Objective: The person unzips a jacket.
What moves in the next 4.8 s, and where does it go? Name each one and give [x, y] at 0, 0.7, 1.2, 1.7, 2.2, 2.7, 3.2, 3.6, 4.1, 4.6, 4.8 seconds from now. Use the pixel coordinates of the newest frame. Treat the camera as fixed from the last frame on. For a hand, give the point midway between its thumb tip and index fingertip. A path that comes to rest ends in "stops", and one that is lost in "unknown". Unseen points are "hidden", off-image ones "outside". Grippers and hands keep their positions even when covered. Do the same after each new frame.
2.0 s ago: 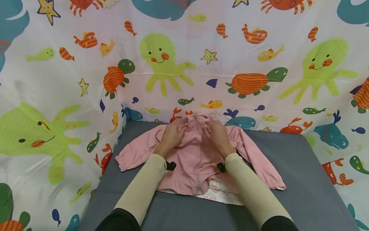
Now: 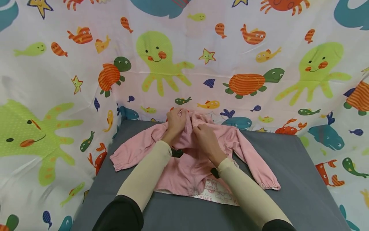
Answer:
pink child's jacket: [192, 157] [199, 157] [199, 157] [199, 158] [198, 162] stops
left hand: [187, 110] [187, 91] [186, 86] [185, 93] [182, 94] [184, 108] [184, 125] [184, 134] [186, 151] [190, 173] [193, 183]
right hand: [196, 132] [199, 188] [195, 218] [194, 213] [214, 182] [219, 172] [216, 167] [214, 166] [211, 169] [207, 171] [206, 172]

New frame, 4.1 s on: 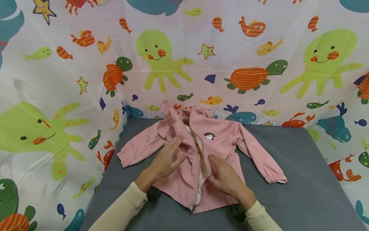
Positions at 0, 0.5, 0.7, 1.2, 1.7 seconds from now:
left hand: [186, 146] [190, 167] [193, 177] [192, 201] [192, 206]
right hand: [211, 164] [207, 166] stops

